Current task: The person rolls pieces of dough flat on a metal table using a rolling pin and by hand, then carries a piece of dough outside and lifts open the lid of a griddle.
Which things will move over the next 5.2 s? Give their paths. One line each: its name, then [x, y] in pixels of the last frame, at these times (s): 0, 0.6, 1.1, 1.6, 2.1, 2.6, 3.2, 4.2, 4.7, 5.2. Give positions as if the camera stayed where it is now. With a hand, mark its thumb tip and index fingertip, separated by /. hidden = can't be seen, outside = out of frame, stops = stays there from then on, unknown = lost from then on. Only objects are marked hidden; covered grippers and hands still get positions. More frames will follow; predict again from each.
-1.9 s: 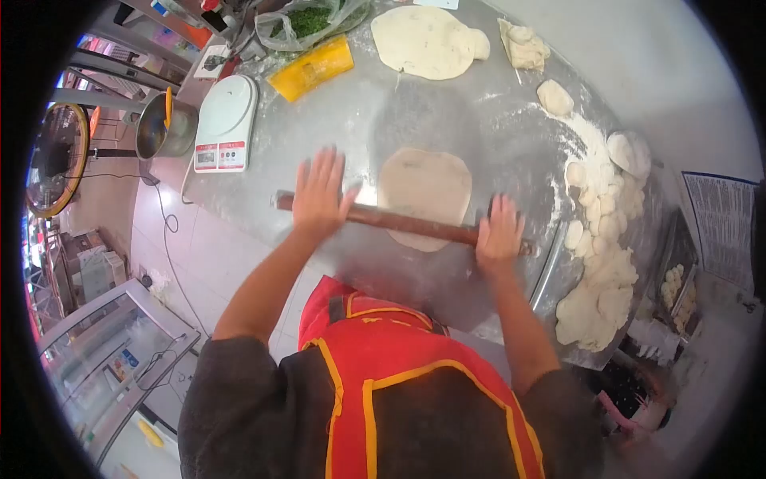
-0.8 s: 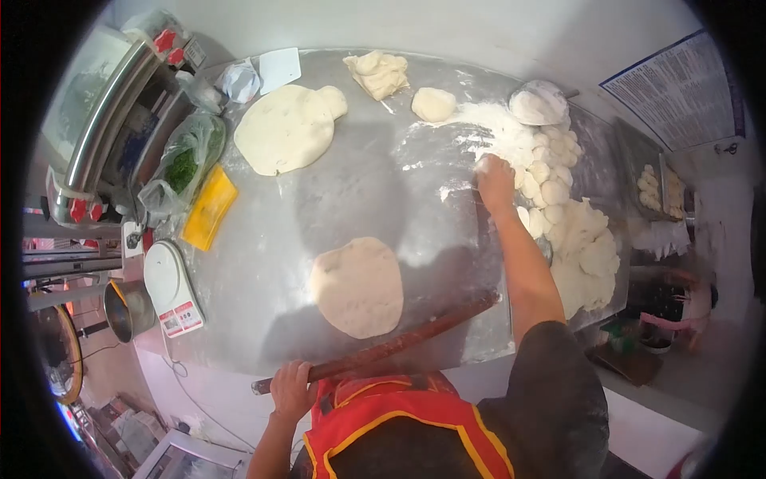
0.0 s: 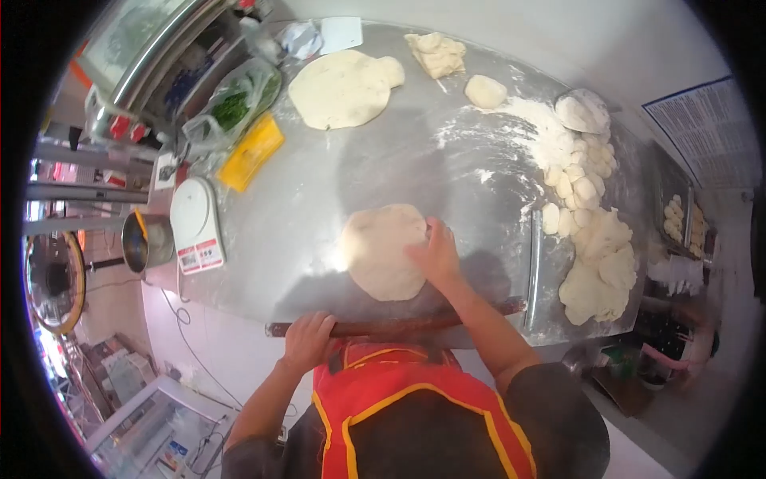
wooden rolling pin: [401, 326] [375, 361] [359, 353] [370, 270] [392, 201] [355, 271] [317, 265] [330, 285] [377, 312] [270, 262]
flattened dough round: [385, 251] [476, 182] [406, 206] [383, 229] stops
left hand: [330, 339]/[333, 322] [333, 344]/[333, 330] [326, 338]/[327, 325] [322, 252]/[316, 224] [356, 152]/[349, 120] [316, 240]/[305, 208] [295, 338]/[282, 321] [320, 345]/[307, 335] [361, 358]/[347, 353] [264, 314]/[254, 304]
right hand: [413, 240]/[428, 215] [492, 170]/[489, 152] [396, 253]/[388, 235] [450, 294]/[461, 270] [474, 201]/[491, 180] [440, 296]/[455, 272] [370, 221]/[363, 196] [349, 224]/[338, 197] [431, 272]/[423, 243] [357, 238]/[351, 204]

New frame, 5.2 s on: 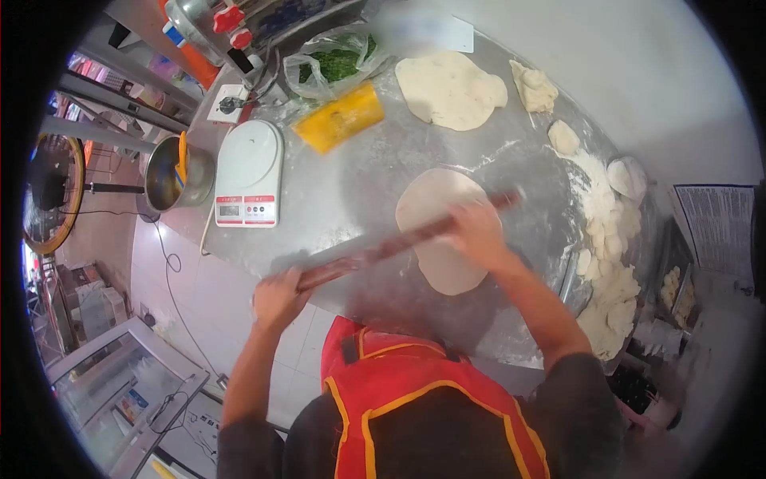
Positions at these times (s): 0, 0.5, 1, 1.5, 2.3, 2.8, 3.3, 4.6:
wooden rolling pin: [393, 247] [495, 251] [452, 267] [452, 266] [557, 287] stops
flattened dough round: [445, 230] [445, 230] [445, 230] [445, 230] [454, 236] [449, 96] stops
piece of dough: [564, 138] [564, 138] [564, 138] [564, 138] [564, 138] [572, 138] [513, 187] [444, 226]
left hand: [313, 292]/[305, 279] [539, 223]/[548, 197] [484, 232]/[498, 207] [404, 215]/[403, 183] [476, 208]/[464, 203] [414, 109]/[417, 99] [510, 169]/[517, 154] [442, 103]/[432, 75]
right hand: [441, 238]/[446, 206] [506, 323]/[524, 309] [467, 343]/[485, 324] [454, 348]/[469, 335] [502, 229]/[504, 224] [554, 137]/[565, 127] [512, 197]/[527, 174] [536, 239]/[547, 223]

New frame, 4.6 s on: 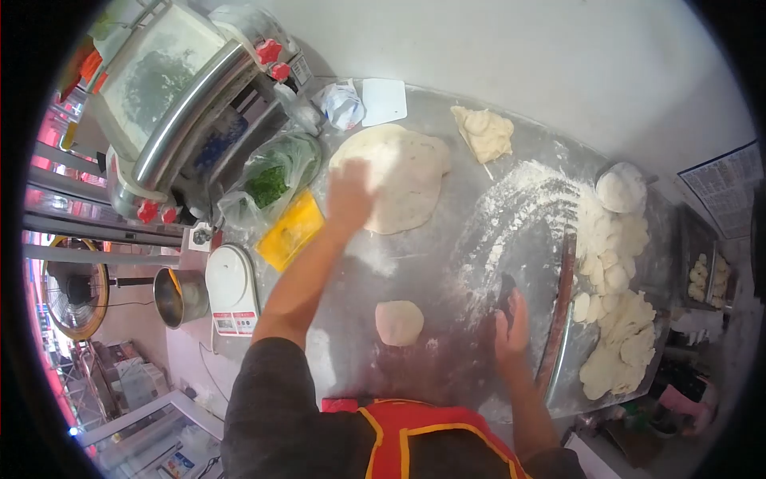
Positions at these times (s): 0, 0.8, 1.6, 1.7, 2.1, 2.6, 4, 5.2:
wooden rolling pin: [559, 314] [559, 314] [559, 314] [559, 314] [559, 314] [568, 372] [423, 320] [402, 335]
piece of dough: [399, 322] [412, 323] hidden hidden hidden [442, 351] [422, 324] [422, 324]
left hand: [381, 190]/[365, 162] [410, 324]/[405, 299] [461, 301]/[458, 291] [467, 295]/[463, 286] [443, 347]/[443, 323] [451, 355]/[459, 335] [372, 277]/[356, 242] [366, 292]/[354, 260]
right hand: [501, 315]/[514, 293] [419, 329]/[433, 301] [462, 311]/[475, 293] [467, 305]/[481, 287] [439, 344]/[459, 321] [541, 366]/[563, 363] [495, 299]/[511, 277] [489, 305]/[504, 285]

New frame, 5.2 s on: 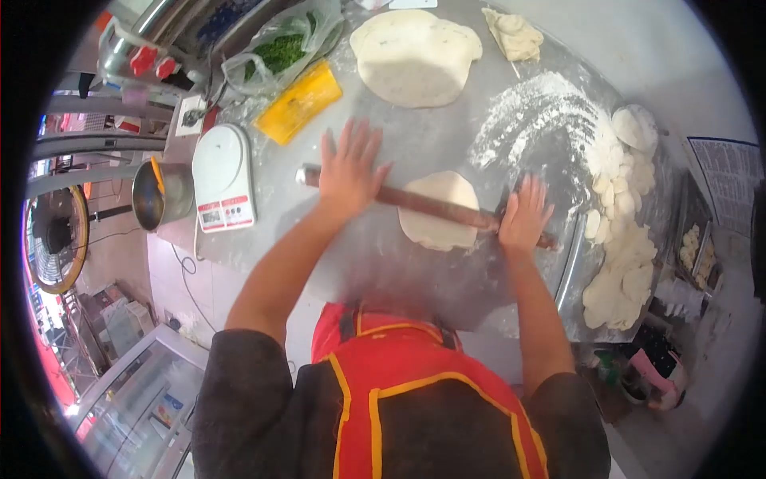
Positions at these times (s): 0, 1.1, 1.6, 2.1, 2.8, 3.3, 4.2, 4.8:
wooden rolling pin: [431, 207] [420, 248] [415, 275] [415, 275] [407, 194] [418, 241] [407, 286] [411, 250]
piece of dough: [439, 211] [438, 211] [522, 122] [466, 174] [424, 205] [424, 205] [379, 252] [410, 228]
left hand: [386, 164]/[375, 127] [349, 246]/[353, 238] [346, 283]/[349, 271] [344, 286]/[349, 271] [333, 176]/[313, 145] [357, 270]/[339, 240] [355, 313]/[350, 302] [355, 250]/[338, 220]
right hand: [513, 196]/[529, 177] [452, 203]/[471, 182] [500, 151]/[513, 138] [443, 172]/[462, 145] [477, 144]/[490, 119] [488, 234]/[496, 207] [342, 244]/[335, 230] [491, 245]/[501, 223]

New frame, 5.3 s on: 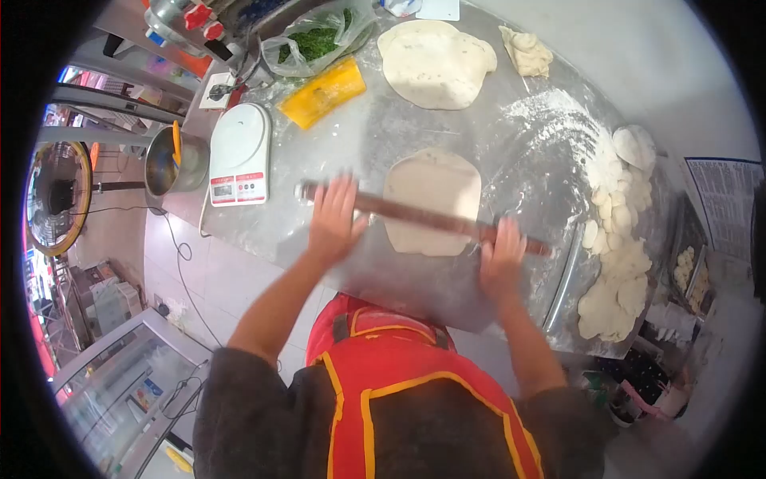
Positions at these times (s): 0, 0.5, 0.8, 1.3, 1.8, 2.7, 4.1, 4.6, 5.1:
wooden rolling pin: [425, 218] [410, 269] [403, 270] [385, 241] [503, 238] [586, 198] [404, 265] [374, 239] [389, 248]
piece of dough: [432, 201] [432, 201] [432, 201] [432, 201] [430, 209] [502, 157] [444, 204] stops
left hand: [365, 217]/[353, 182] [344, 265]/[340, 236] [320, 301]/[314, 284] [321, 302]/[313, 287] [407, 184]/[401, 152] [500, 131]/[506, 120] [320, 311]/[311, 301] [306, 304]/[296, 301] [329, 315]/[316, 312]
right hand: [488, 242]/[502, 219] [476, 292]/[491, 270] [470, 262]/[473, 234] [426, 216]/[428, 187] [502, 290]/[516, 282] [543, 196]/[545, 178] [443, 256]/[448, 228] [426, 214]/[427, 183] [448, 211]/[446, 184]

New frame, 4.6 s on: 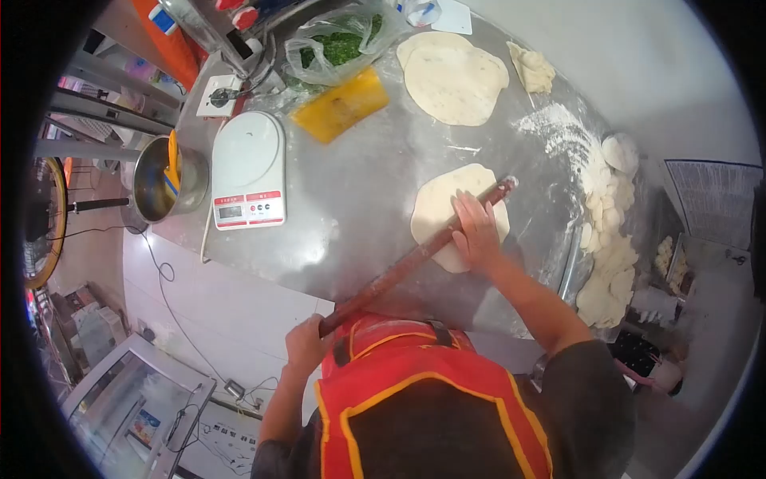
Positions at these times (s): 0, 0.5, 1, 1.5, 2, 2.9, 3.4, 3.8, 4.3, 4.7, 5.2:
wooden rolling pin: [413, 259] [432, 267] [480, 305] [509, 184] [485, 260] [560, 271] [605, 265] stops
piece of dough: [455, 216] [455, 216] [455, 216] [455, 216] [455, 216] [456, 216] [454, 216] [476, 164] [449, 76] stops
dough ball: hidden hidden hidden hidden hidden hidden hidden hidden [502, 73] [557, 115] hidden
left hand: [333, 328]/[321, 325] [358, 336]/[343, 334] [380, 322]/[374, 313] [473, 126]/[470, 92] [406, 215]/[409, 178] [526, 207]/[528, 182] [443, 207]/[435, 200] [473, 144]/[469, 139] [478, 108]/[479, 86] [482, 125]/[484, 106] [504, 183]/[501, 172]
right hand: [453, 230]/[455, 200] [472, 225]/[471, 200] [527, 274]/[530, 256] [564, 191]/[577, 178] [508, 282]/[523, 262] [518, 336]/[528, 327] [500, 206]/[508, 194] [536, 151]/[532, 146] [500, 65]/[497, 67] [569, 112]/[569, 110] [500, 158]/[506, 145]

